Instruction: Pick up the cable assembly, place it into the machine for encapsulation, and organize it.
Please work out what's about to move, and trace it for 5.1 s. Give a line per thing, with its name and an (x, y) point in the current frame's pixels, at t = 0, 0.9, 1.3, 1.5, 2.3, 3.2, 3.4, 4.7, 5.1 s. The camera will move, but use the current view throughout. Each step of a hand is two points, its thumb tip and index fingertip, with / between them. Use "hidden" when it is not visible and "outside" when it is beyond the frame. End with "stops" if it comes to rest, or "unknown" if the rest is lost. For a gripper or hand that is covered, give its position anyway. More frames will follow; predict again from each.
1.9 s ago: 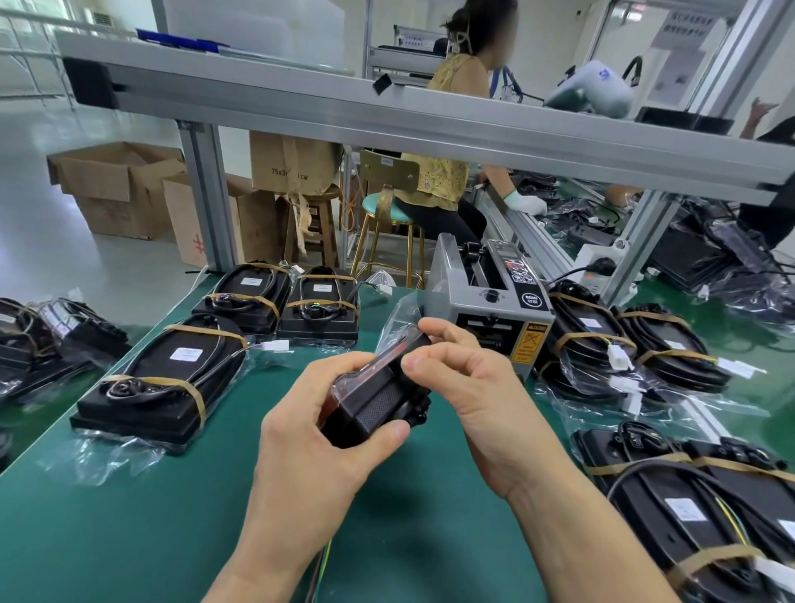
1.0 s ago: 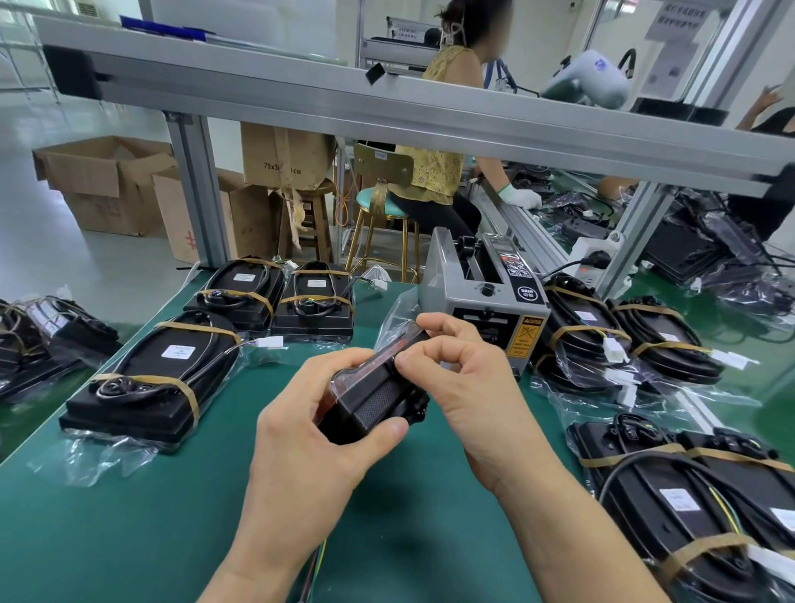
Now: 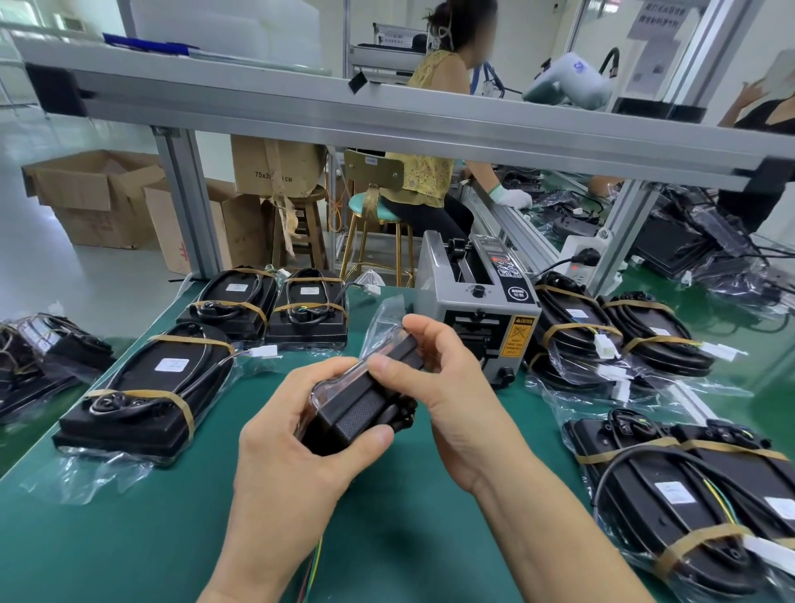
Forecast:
black lamp unit with cable, plastic wrap and rubber bands: (361, 398) (346, 407) (345, 408) (343, 409) (346, 408) (339, 381) (338, 381) (346, 399) (346, 398)
left hand: (395, 448)/(366, 366) (385, 447)/(358, 367) (386, 451)/(361, 367) (387, 448)/(363, 367) (389, 450)/(365, 373) (371, 417)/(343, 351) (370, 424)/(345, 353) (382, 442)/(355, 364) (381, 440)/(355, 364)
right hand: (371, 365)/(394, 322) (371, 382)/(369, 380) (385, 362)/(380, 378) (377, 369)/(373, 383) (397, 361)/(393, 371) (349, 433)/(340, 412) (328, 442)/(330, 444) (366, 358)/(369, 373) (357, 356)/(362, 373)

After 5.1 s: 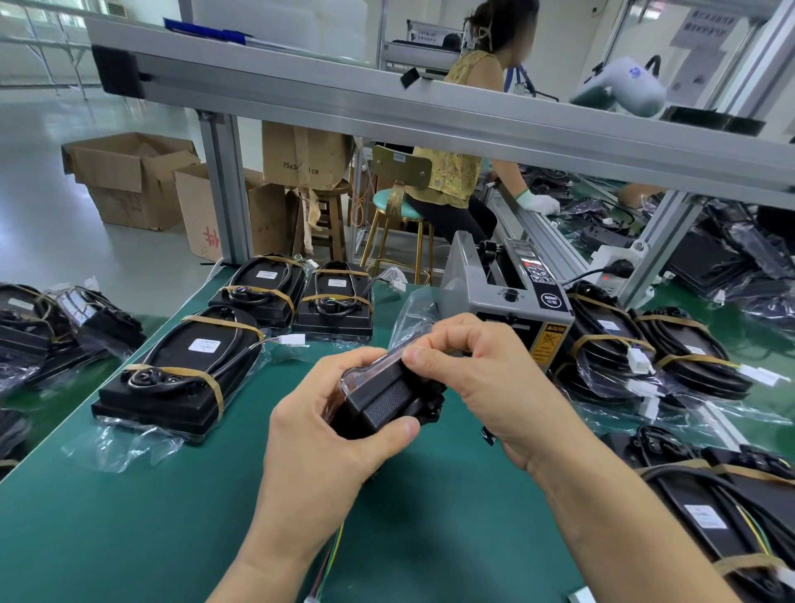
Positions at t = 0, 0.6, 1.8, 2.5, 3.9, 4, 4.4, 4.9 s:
black lamp unit with cable, plastic wrap and rubber bands: (385, 392) (394, 391) (391, 407) (366, 444) (387, 423) (375, 429) (367, 438) (368, 441)
left hand: (418, 437)/(395, 359) (424, 440)/(403, 360) (304, 416)/(281, 330) (308, 406)/(322, 390) (392, 482)/(354, 409) (396, 480)/(356, 410) (400, 477)/(360, 418) (399, 477)/(362, 420)
right hand: (396, 351)/(402, 368) (423, 353)/(440, 319) (418, 440)/(400, 375) (411, 449)/(374, 400) (458, 342)/(454, 349) (406, 386)/(405, 397) (358, 435)/(355, 447) (352, 435)/(350, 448)

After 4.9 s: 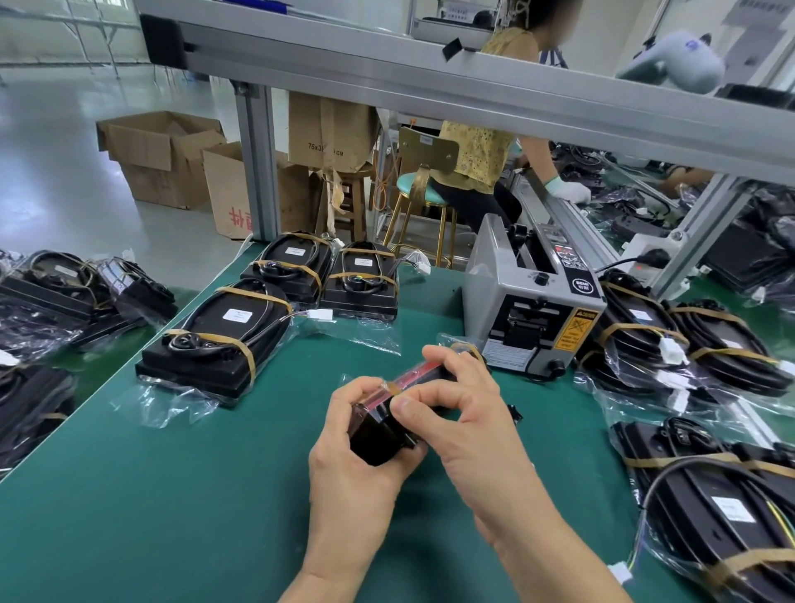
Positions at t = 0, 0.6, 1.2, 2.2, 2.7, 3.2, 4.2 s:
right hand: (383, 403)/(383, 414) (381, 407)/(380, 413) (382, 405)/(382, 414) (394, 394)/(404, 380) (397, 382)/(393, 400) (387, 407)/(386, 397) (387, 394)/(390, 421)

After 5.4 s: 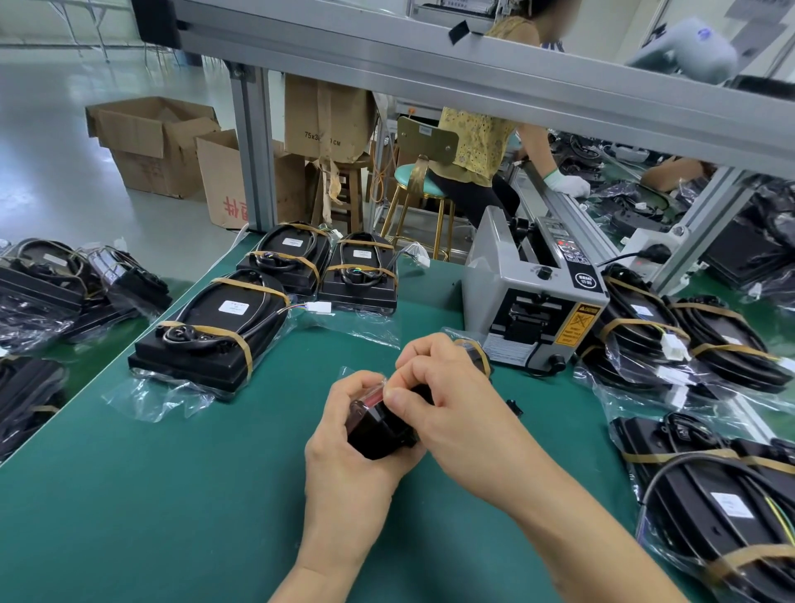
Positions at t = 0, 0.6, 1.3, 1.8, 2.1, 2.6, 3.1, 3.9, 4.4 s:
black lamp unit with cable, plastic wrap and rubber bands: (391, 414) (397, 410) (421, 397) (443, 413) (442, 409) (424, 409) (424, 417) (429, 419) (433, 418)
left hand: (429, 452)/(391, 385) (427, 461)/(394, 386) (434, 425)/(433, 344) (448, 371)/(443, 372) (441, 362)/(439, 372) (427, 351)/(428, 361) (427, 357)/(428, 369) (428, 362)/(431, 375) (427, 361)/(433, 374)
right hand: (386, 388)/(386, 414) (386, 393)/(393, 333) (438, 421)/(441, 341) (548, 321)/(539, 321) (534, 311)/(537, 317) (481, 365)/(473, 376) (462, 394)/(462, 408) (466, 400)/(465, 422) (467, 396)/(465, 414)

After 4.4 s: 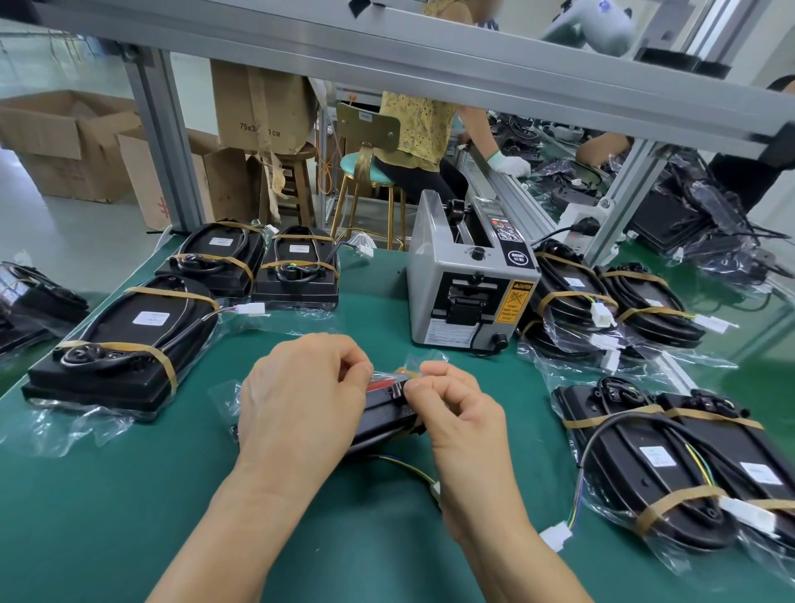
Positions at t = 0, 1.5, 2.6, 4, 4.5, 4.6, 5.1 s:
black lamp unit with cable, plastic wrap and rubber bands: (366, 413) (362, 415) (375, 382) (202, 201) (206, 221) (207, 221) (213, 226)
left hand: (358, 355)/(364, 367) (362, 356)/(365, 371) (365, 432)/(351, 295) (155, 207)/(159, 209) (168, 227)/(168, 236) (166, 229)/(161, 249) (169, 225)/(166, 238)
right hand: (401, 385)/(397, 406) (389, 384)/(406, 352) (396, 424)/(405, 335) (310, 400)/(331, 340) unknown

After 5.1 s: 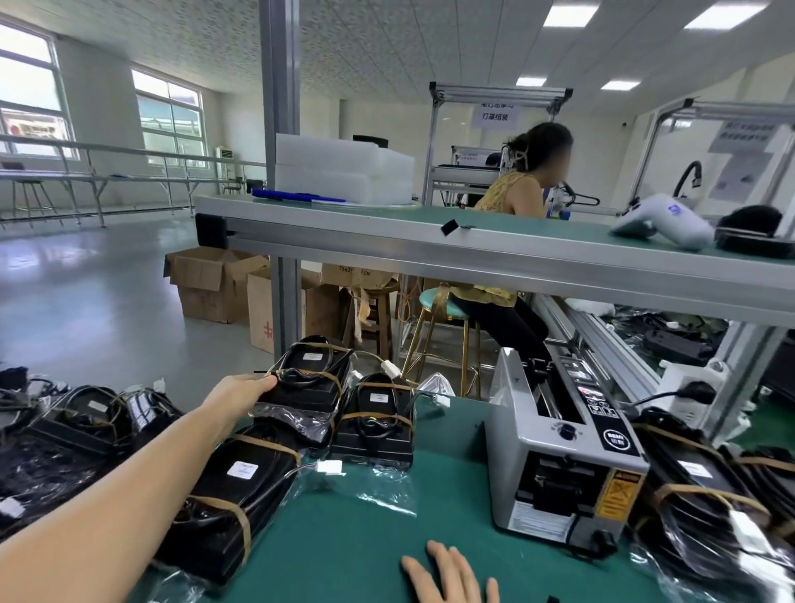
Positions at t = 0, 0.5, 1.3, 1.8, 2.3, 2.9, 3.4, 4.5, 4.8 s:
left hand: (274, 377)/(269, 387) (404, 520)/(407, 474) outside outside/(718, 589) outside/(538, 555) outside/(435, 539) outside/(465, 528) outside/(448, 545) outside/(458, 516)
right hand: outside/(376, 587) outside/(438, 549) outside outside outside (488, 495)/(482, 525) (429, 528)/(439, 572) (523, 544)/(517, 572) (587, 505)/(575, 499)

